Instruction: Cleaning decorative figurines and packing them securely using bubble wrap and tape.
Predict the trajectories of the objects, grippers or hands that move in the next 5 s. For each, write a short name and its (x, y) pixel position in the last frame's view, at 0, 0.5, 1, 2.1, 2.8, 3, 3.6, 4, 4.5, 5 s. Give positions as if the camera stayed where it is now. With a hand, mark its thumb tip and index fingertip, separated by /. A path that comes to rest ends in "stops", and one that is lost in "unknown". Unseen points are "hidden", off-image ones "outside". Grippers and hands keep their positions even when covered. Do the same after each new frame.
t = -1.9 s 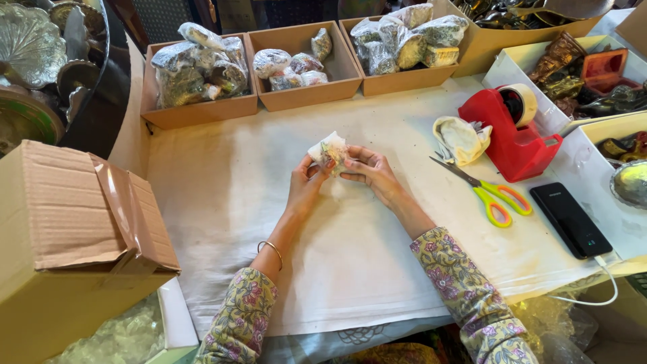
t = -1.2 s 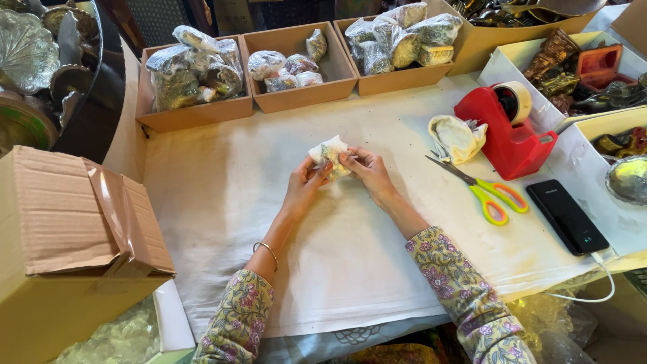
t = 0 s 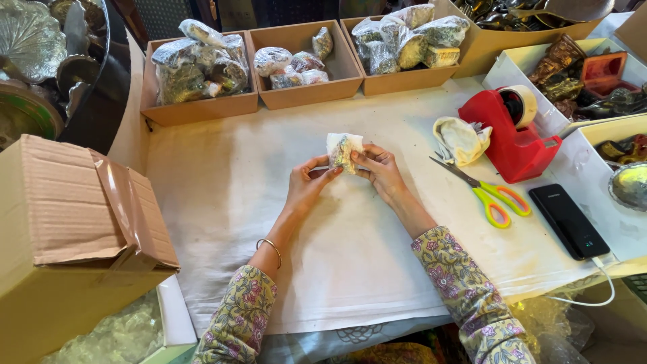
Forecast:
small bubble-wrapped figurine: (344, 152) (347, 132) (359, 136) (343, 140) (344, 63) (345, 77) stops
left hand: (339, 171)/(336, 158) (331, 161)/(311, 135) (323, 154)/(309, 139) (320, 159)/(321, 158) (329, 79)/(328, 76) (327, 83)/(325, 82) (346, 186)/(345, 153) (406, 361)/(432, 337) (345, 200)/(341, 179) (348, 205)/(343, 183)
right hand: (356, 153)/(354, 149) (358, 153)/(357, 142) (376, 139)/(388, 143) (360, 151)/(371, 136) (348, 160)/(362, 147) (347, 161)/(362, 145) (369, 144)/(369, 140) (372, 144)/(366, 144) (361, 150)/(363, 146) (565, 126)/(579, 109)

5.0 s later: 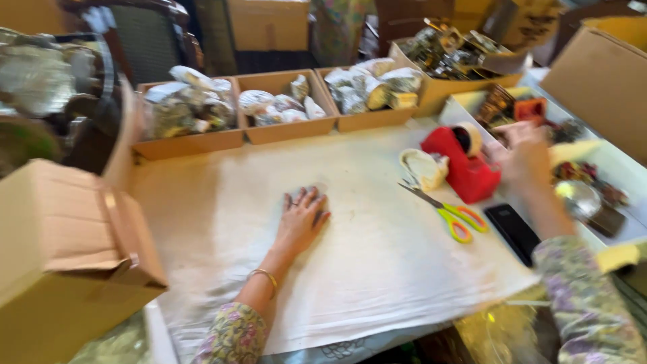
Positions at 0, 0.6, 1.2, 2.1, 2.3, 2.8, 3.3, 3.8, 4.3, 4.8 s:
round silver dish: (578, 199) (588, 206) outside (637, 220) stops
painted golden elephant figurine: (581, 161) (581, 161) (581, 161) (582, 167) (581, 166) (498, 119) (337, 188) (335, 185) (323, 195) (339, 186)
white cleaning cloth: (424, 169) (424, 169) (424, 169) (424, 169) (424, 169) (424, 169) (424, 169) (426, 155) (340, 180) (397, 152)
left hand: (328, 215)/(323, 196) (342, 220)/(339, 200) (337, 216)/(334, 196) (336, 218)/(334, 197) (337, 217)/(335, 197) (339, 212)/(336, 192) (332, 197)/(315, 177) (322, 200)/(323, 179) (330, 204)/(324, 183) (338, 201)/(322, 174)
right hand: (492, 145)/(500, 132) (598, 198)/(608, 202) outside (590, 182)/(591, 163) (574, 191)/(577, 169) (512, 125)/(521, 112) (350, 184)/(350, 177) (427, 161)/(431, 143) (347, 194)/(337, 174) (428, 156)/(395, 138)

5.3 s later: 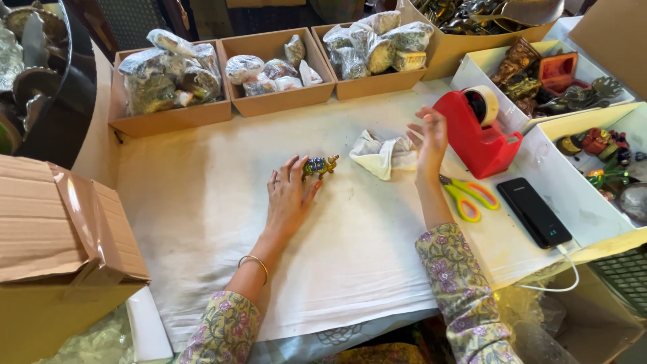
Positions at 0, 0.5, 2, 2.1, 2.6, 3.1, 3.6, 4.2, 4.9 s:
painted golden elephant figurine: (319, 166) (322, 172) (324, 172) (329, 177) (326, 174) (321, 171) (318, 169) (318, 172) (328, 179)
white cleaning cloth: (383, 155) (348, 149) (340, 176) (341, 181) (341, 182) (346, 169) (338, 182) stops
left hand: (318, 183)/(303, 156) (321, 188)/(308, 161) (320, 177)/(316, 163) (329, 187)/(325, 164) (322, 182)/(310, 156) (325, 183)/(309, 153) (329, 191)/(312, 151) (328, 186)/(299, 152) (333, 194)/(324, 163)
right hand: (429, 116)/(425, 109) (349, 150)/(350, 136) (338, 159)/(332, 158) (340, 160)/(331, 153) (335, 169)/(329, 159) (356, 147)/(348, 140) (332, 168)/(329, 158) (337, 162)/(333, 164) (334, 171)/(325, 151)

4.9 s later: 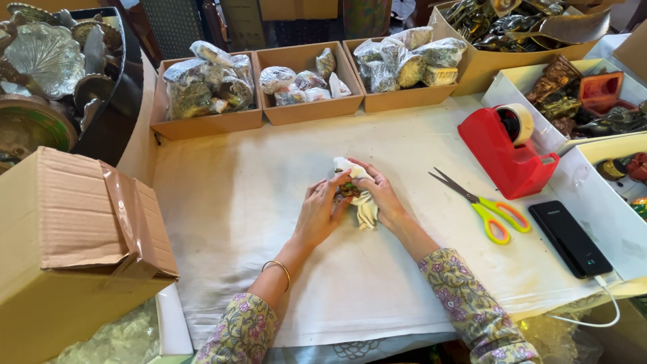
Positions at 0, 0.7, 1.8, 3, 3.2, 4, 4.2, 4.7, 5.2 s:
painted golden elephant figurine: (349, 188) (338, 180) (347, 188) (347, 182) (347, 183) (332, 182) (331, 182) (323, 179) (319, 182)
white cleaning cloth: (362, 194) (358, 193) (367, 201) (358, 191) (361, 193) (382, 165) (375, 173) (360, 174) (349, 174)
left hand: (353, 203)/(346, 172) (351, 200)/(322, 158) (343, 196)/(336, 176) (343, 190)/(333, 166) (338, 190)/(336, 178) (325, 183)/(313, 170) (326, 183)/(319, 169) (351, 200)/(339, 175) (350, 202)/(338, 173)
right hand: (355, 180)/(348, 160) (359, 172)/(348, 167) (348, 180)/(365, 184) (359, 173)/(358, 154) (354, 178)/(358, 155) (367, 193)/(373, 159) (377, 179)/(374, 167) (356, 178)/(361, 166) (354, 184)/(351, 168)

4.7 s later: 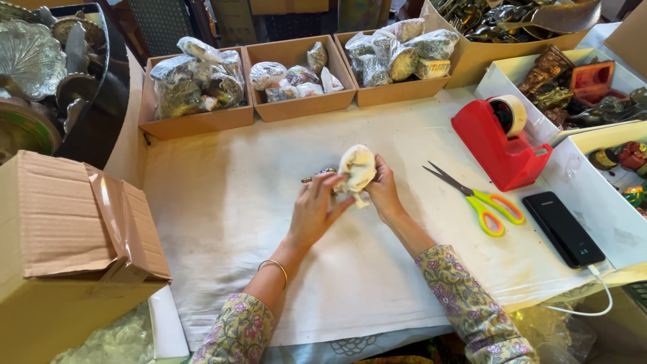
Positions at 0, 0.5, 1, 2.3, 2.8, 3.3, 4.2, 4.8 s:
painted golden elephant figurine: (320, 177) (316, 179) (328, 181) (338, 181) (338, 181) (338, 180) (329, 183) (323, 183)
white cleaning cloth: (357, 171) (346, 171) (376, 166) (362, 156) (360, 166) (354, 166) (333, 176) (333, 176)
left hand: (349, 197)/(337, 172) (347, 199)/(335, 171) (328, 188)/(315, 170) (340, 195)/(323, 168) (338, 194)/(323, 171) (336, 193)/(316, 169) (334, 198)/(318, 170) (335, 198)/(319, 171)
right hand: (353, 175)/(358, 162) (351, 181)/(347, 165) (380, 171)/(371, 167) (368, 185)/(363, 171) (370, 180)/(360, 157) (367, 180)/(363, 170) (354, 195)/(341, 191) (357, 188)/(340, 185)

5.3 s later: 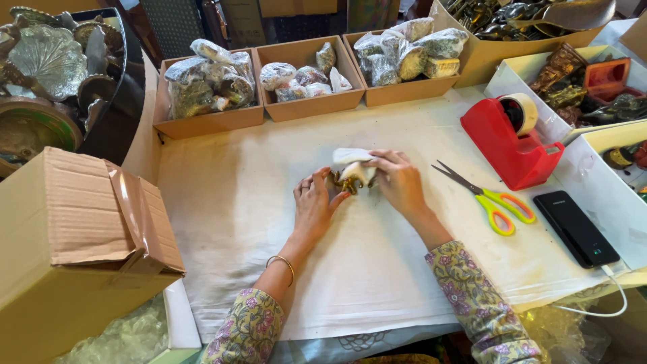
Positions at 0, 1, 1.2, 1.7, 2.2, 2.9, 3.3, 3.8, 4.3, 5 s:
painted golden elephant figurine: (346, 183) (332, 181) (352, 178) (352, 176) (351, 182) (342, 181) (355, 179) (342, 175) (341, 181) (349, 181)
white cleaning cloth: (355, 165) (348, 175) (367, 156) (372, 161) (351, 169) (354, 167) (366, 163) (348, 169) (347, 157) (353, 163)
right hand: (379, 170)/(366, 164) (373, 179)/(359, 171) (389, 170)/(377, 152) (382, 172)/(383, 166) (369, 174)/(362, 161) (367, 170)/(362, 165) (376, 172)/(374, 164) (353, 182)/(348, 168) (360, 168)/(355, 158) (367, 165)/(360, 153)

